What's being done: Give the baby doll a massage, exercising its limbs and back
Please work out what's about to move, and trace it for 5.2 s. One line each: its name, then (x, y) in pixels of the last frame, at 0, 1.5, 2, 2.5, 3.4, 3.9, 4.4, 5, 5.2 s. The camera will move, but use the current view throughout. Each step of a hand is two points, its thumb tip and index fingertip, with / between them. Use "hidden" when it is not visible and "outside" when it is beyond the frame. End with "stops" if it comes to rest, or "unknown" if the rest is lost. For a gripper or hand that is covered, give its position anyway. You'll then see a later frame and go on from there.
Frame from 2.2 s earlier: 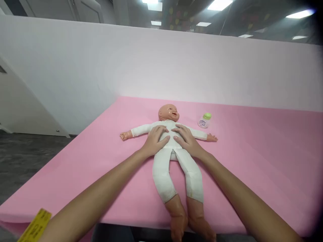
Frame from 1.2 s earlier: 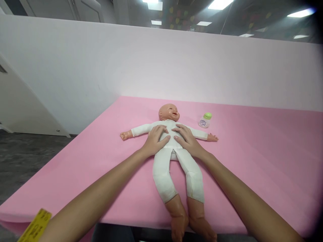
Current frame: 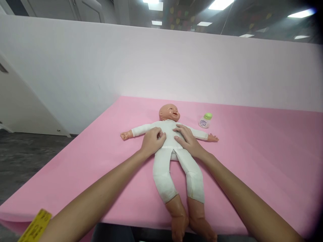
baby doll with white cloth body: (171, 138) (185, 139) (186, 135) (181, 136) (170, 139) (171, 139) (168, 137) stops
left hand: (165, 134)/(160, 139) (187, 158)/(190, 131) (181, 151)/(181, 128) (172, 140)/(172, 121) (160, 133)/(163, 129) (158, 132)/(160, 130) (150, 127)/(147, 128) (146, 121)/(143, 123) (141, 119)/(141, 123)

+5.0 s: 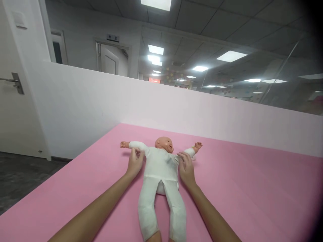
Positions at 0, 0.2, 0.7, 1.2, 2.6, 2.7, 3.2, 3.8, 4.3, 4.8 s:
left hand: (143, 151)/(141, 152) (139, 148)/(138, 152) (142, 148)/(141, 146) (145, 149)/(145, 146) (148, 158)/(149, 153) (148, 157)/(148, 152) (149, 157)/(149, 154) (147, 151)/(144, 150) (147, 151)/(144, 150) (150, 156)/(149, 154)
right hand: (182, 159)/(177, 155) (185, 159)/(182, 155) (179, 157)/(182, 151) (177, 158)/(177, 157) (174, 163)/(173, 158) (175, 161)/(175, 156) (175, 162)/(174, 158) (178, 158)/(177, 158) (177, 159)/(176, 158) (173, 162)/(172, 158)

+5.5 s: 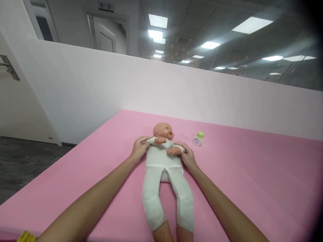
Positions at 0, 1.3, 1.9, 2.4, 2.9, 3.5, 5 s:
left hand: (152, 141)/(154, 137) (149, 136)/(148, 136) (150, 143)/(154, 136) (152, 144)/(154, 136) (151, 142)/(150, 133) (154, 141)/(153, 134) (153, 139)/(152, 137)
right hand: (177, 149)/(176, 144) (185, 142)/(184, 140) (177, 150)/(173, 146) (176, 149)/(174, 142) (179, 146)/(178, 141) (186, 143)/(186, 142) (184, 145)/(184, 142)

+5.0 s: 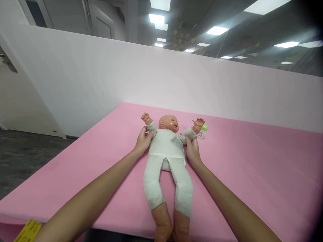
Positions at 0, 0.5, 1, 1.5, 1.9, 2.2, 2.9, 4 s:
left hand: (154, 131)/(153, 129) (156, 133)/(155, 129) (156, 133)/(158, 129) (153, 131)/(151, 129) (155, 135)/(157, 127) (155, 133)/(155, 128) (155, 136)/(159, 132) (153, 132)/(153, 130)
right hand: (186, 137)/(185, 134) (182, 139)/(181, 135) (180, 141)/(179, 136) (185, 136)/(185, 134) (180, 140)/(179, 135) (182, 138)/(183, 136) (181, 143)/(178, 137) (186, 137)/(185, 134)

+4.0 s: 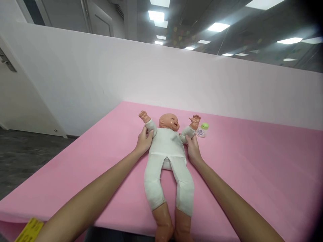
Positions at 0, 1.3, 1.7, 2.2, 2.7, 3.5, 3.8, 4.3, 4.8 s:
right hand: (186, 135)/(185, 132) (189, 133)/(189, 138) (185, 135)/(184, 135) (184, 136)/(184, 135) (186, 133)/(185, 138) (184, 134)/(184, 136) (185, 133)/(185, 137) (182, 137)/(182, 135) (185, 134)/(185, 138)

